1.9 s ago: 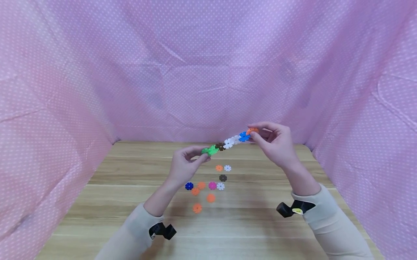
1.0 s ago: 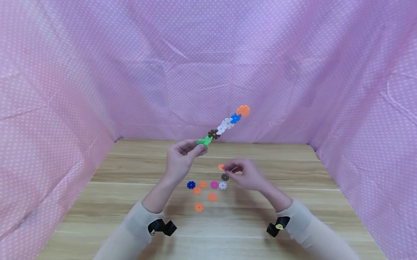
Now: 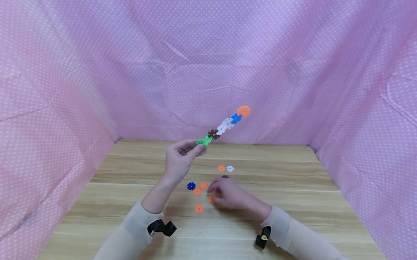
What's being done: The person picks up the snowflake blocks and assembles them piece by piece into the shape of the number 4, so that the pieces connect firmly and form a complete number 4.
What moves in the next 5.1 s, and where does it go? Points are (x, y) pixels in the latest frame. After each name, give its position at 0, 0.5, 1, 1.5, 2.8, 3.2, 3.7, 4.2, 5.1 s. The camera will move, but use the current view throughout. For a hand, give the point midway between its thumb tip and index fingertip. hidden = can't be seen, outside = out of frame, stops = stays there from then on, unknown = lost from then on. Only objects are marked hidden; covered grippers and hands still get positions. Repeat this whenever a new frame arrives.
multicolored snowflake block assembly: (222, 129) (223, 129) (225, 128) (228, 128) (235, 133) (236, 136) (238, 137) (230, 128) (231, 127)
orange snowflake block: (211, 199) (215, 196) (225, 172) (231, 150) (223, 149) (223, 151) (225, 152) (221, 144) (221, 144)
left hand: (200, 145) (202, 146) (203, 145) (206, 145) (214, 149) (214, 151) (215, 152) (210, 147) (209, 146)
right hand: (208, 197) (210, 201) (220, 176) (228, 151) (223, 151) (223, 153) (224, 155) (222, 172) (220, 192)

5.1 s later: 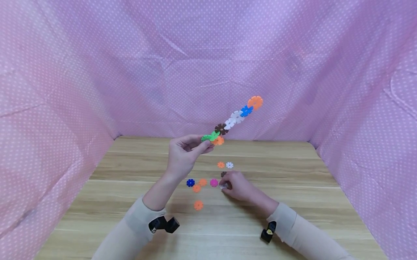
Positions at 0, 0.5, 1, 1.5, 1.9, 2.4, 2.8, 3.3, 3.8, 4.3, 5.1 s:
multicolored snowflake block assembly: (230, 123) (230, 124) (231, 124) (232, 124) (233, 126) (234, 129) (236, 130) (233, 126) stops
orange snowflake block: (219, 141) (219, 141) (219, 141) (220, 142) (221, 143) (222, 146) (224, 148) (221, 144) stops
pale gray snowflake block: (223, 186) (225, 180) (234, 151) (234, 141) (231, 142) (232, 145) (232, 147) (231, 141) stops
left hand: (208, 142) (208, 143) (209, 142) (210, 143) (212, 144) (212, 147) (215, 148) (210, 145) (207, 143) stops
right hand: (220, 189) (223, 179) (234, 152) (236, 142) (234, 143) (234, 146) (234, 147) (235, 144) (224, 164) (221, 175) (220, 183)

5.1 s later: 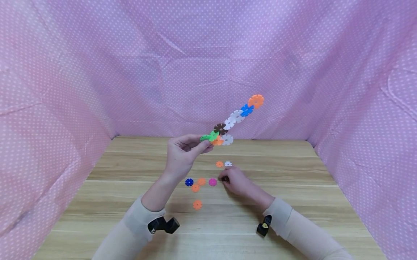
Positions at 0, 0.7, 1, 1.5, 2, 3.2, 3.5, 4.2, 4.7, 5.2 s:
brown snowflake block: (225, 178) (235, 162) (239, 150) (241, 145) (241, 141) (241, 150) (242, 149) (240, 145) stops
right hand: (219, 182) (230, 164) (235, 151) (239, 144) (242, 141) (238, 150) (239, 148) (232, 148) (210, 164) (202, 173)

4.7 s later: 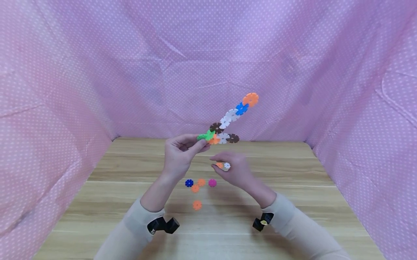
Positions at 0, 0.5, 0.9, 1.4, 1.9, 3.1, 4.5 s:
orange snowflake block: (201, 183) (201, 183) (201, 183) (201, 184) (205, 178) (243, 134) (242, 135)
right hand: (209, 164) (202, 172) (198, 177) (196, 188) (200, 182) (243, 133) (239, 138)

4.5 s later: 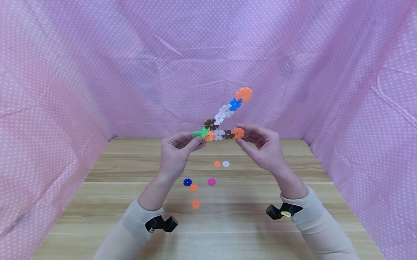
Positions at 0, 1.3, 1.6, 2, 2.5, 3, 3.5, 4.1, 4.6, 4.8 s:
pink snowflake block: (211, 182) (211, 182) (211, 182) (211, 182) (211, 182) (211, 182) (211, 183) (217, 176) (233, 147) (243, 138)
right hand: (236, 136) (220, 156) (218, 160) (214, 169) (211, 175) (208, 181) (206, 189) (211, 180) (232, 148) (241, 140)

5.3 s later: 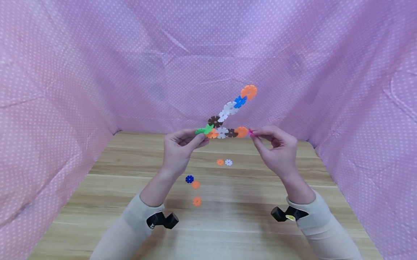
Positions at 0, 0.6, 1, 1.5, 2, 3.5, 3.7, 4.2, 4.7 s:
white snowflake block: hidden hidden hidden hidden hidden (228, 164) (232, 164) (243, 152) (258, 133)
right hand: (253, 135) (250, 136) (250, 138) (252, 133) (241, 141) (227, 165) (229, 166) (239, 152) (255, 132)

